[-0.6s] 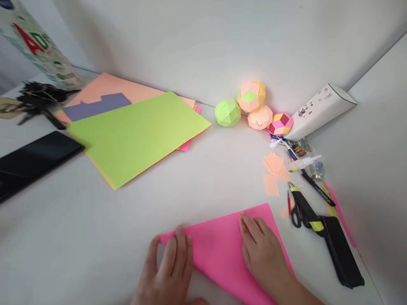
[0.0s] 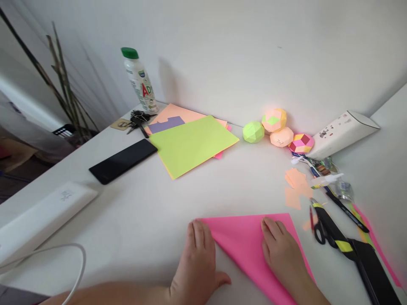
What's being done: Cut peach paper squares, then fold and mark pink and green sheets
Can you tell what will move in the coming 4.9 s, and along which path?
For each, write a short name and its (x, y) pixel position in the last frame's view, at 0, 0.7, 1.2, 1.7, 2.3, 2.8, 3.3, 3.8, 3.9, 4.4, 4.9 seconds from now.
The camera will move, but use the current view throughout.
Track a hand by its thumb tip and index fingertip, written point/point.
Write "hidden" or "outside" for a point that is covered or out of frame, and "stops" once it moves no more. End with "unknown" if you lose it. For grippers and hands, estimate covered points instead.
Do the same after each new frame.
pink paper sheet: (254, 250) (252, 246) (252, 247) (254, 252) (254, 253) (259, 255) (263, 261) (266, 262) (262, 257) (264, 258) (268, 263)
left hand: (229, 277)/(208, 226) (229, 274)/(208, 226) (231, 272)/(212, 228) outside/(243, 243) outside (217, 293)/(211, 230) (253, 241)/(264, 226) (253, 256)/(265, 228) (252, 252)/(265, 230) (254, 259)/(262, 228) (254, 276)/(261, 228)
right hand: (268, 233)/(259, 224) (265, 234)/(257, 223) (264, 233)/(258, 223) (266, 232)/(258, 223) (268, 235)/(257, 226) (268, 234)/(257, 227) (266, 234)/(256, 227) (273, 244)/(266, 226) (263, 251)/(261, 226) (280, 293)/(282, 259) outside/(315, 301)

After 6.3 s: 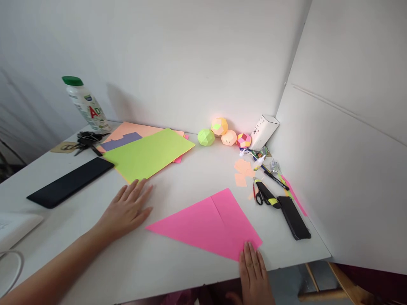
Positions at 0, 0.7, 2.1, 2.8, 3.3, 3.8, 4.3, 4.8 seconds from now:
thin red pen: (254, 191) hidden (218, 205) (190, 220) (200, 224) (216, 224) (233, 212) (227, 191)
left hand: (149, 205)/(151, 186) (200, 232)/(204, 205) (209, 225)/(213, 201) (176, 218)/(168, 199) (177, 216)/(168, 197) (210, 221)/(208, 198) (219, 227)/(215, 206) (223, 232)/(215, 206)
right hand: (225, 286)/(237, 251) (254, 191)/(253, 185) (211, 194)/(203, 194) (190, 203)/(182, 199) (198, 224)/(199, 211) (214, 236)/(210, 223) (223, 205)/(219, 211) (215, 191)/(219, 194)

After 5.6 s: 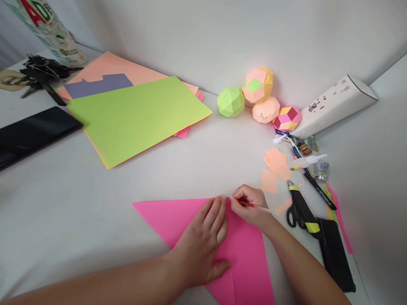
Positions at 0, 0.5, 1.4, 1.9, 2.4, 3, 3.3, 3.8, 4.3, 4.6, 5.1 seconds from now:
pink paper sheet: (219, 242) (220, 243) (214, 217) (213, 218) (211, 215) (211, 215) (211, 215) (211, 215) (213, 220) (214, 221) (218, 224)
thin red pen: (251, 205) (250, 205) (257, 199) (264, 239) (257, 300) (255, 300) (255, 299) (255, 298) (269, 249) (273, 248) (274, 251)
left hand: (232, 261)/(228, 215) (232, 261)/(228, 215) (220, 229)/(221, 203) (224, 267)/(223, 205) (227, 275)/(221, 204) (226, 276)/(221, 204) (225, 275)/(221, 204) (225, 274)/(221, 204) (218, 224)/(214, 194) (207, 206)/(201, 179) (201, 199)/(195, 182)
right hand: (232, 198)/(238, 206) (232, 198)/(238, 205) (238, 190)/(241, 196) (240, 230)/(247, 236) (235, 288)/(243, 300) (233, 285)/(241, 300) (233, 285)/(241, 299) (232, 286)/(241, 299) (251, 235)/(245, 236) (257, 234)/(248, 234) (259, 239)/(248, 238)

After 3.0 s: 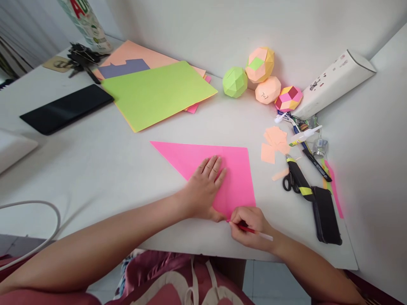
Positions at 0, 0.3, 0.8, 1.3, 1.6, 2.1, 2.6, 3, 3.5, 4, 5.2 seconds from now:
pink paper sheet: (216, 175) (217, 176) (216, 176) (218, 177) (219, 178) (222, 180) (221, 185) (219, 194) (217, 198) (212, 197) (203, 185)
thin red pen: (251, 230) (251, 230) (250, 230) (264, 197) (267, 195) (268, 198) (277, 181) (272, 176) (267, 170) (262, 167) (249, 196)
small peach paper square: (268, 153) (268, 153) (268, 153) (268, 153) (268, 153) (268, 153) (271, 154) (262, 158) (254, 158) (249, 153) (233, 183)
left hand: (228, 219)/(225, 169) (227, 219)/(225, 168) (228, 219)/(225, 168) (222, 181)/(219, 160) (213, 168)/(209, 148) (208, 162)/(203, 149) (218, 189)/(224, 161) (216, 200)/(225, 172) (217, 200)/(224, 176) (221, 197)/(218, 183) (230, 203)/(237, 190)
right hand: (234, 223)/(240, 230) (234, 223)/(239, 229) (232, 223)/(239, 230) (249, 185)/(245, 189) (254, 182)/(247, 188) (255, 186)/(247, 192) (266, 173)/(263, 168) (265, 171)/(264, 167) (262, 165)/(256, 162) (259, 160)/(251, 158) (249, 193)/(238, 188)

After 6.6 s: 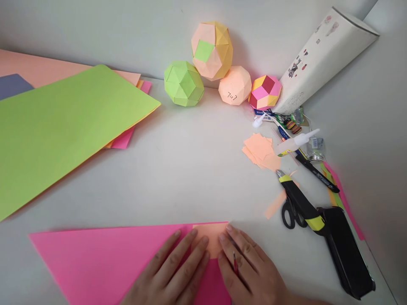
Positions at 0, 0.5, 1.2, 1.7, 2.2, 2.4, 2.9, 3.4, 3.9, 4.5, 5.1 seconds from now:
pink paper sheet: (149, 267) (150, 268) (150, 289) (149, 292) (148, 293) (148, 293) (148, 293) (148, 294) (151, 289) (157, 289) (150, 291)
thin red pen: (236, 267) (236, 267) (254, 259) (255, 261) (255, 261) (255, 261) (256, 263) (255, 262) (252, 280) (251, 282) (224, 237)
small peach paper square: (211, 240) (211, 239) (211, 241) (212, 242) (212, 243) (212, 243) (212, 243) (212, 242) (211, 241) (212, 241) (212, 249)
left hand: (199, 285)/(209, 260) (201, 284)/(210, 260) (203, 301)/(212, 264) (200, 299)/(214, 265) (199, 299)/(217, 265) (200, 298)/(216, 264) (200, 299)/(214, 264) (200, 301)/(215, 265) (202, 299)/(218, 261) (202, 298)/(213, 259) outside/(213, 251)
right hand: (226, 261)/(218, 257) (227, 262)/(219, 257) (235, 247)/(228, 253) (235, 247)/(229, 256) (236, 247)/(229, 255) (237, 246)/(229, 256) (239, 247)/(229, 258) (238, 247)/(228, 255) (239, 258)/(226, 258) (237, 260)/(225, 255) (196, 223)/(209, 232)

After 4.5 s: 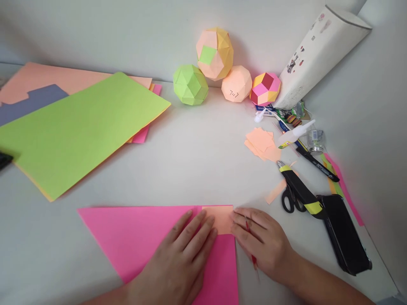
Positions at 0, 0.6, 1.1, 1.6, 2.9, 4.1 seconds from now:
pink paper sheet: (175, 252) (169, 256) (169, 255) (168, 256) (164, 217) (161, 211)
thin red pen: (252, 248) (228, 213) (227, 212) (228, 212) (224, 218) (225, 257)
small peach paper square: (218, 219) (218, 225) (218, 224) (219, 226) (191, 176) (199, 245)
left hand: (211, 265)/(220, 235) (214, 272)/(219, 227) (215, 272)/(219, 226) (214, 271)/(219, 226) (189, 206)/(191, 184) (174, 232)/(181, 210)
right hand: (240, 232)/(230, 229) (204, 203)/(215, 210) (205, 205)/(216, 213) (205, 205)/(215, 213) (218, 204)/(204, 208) (213, 247)/(205, 250)

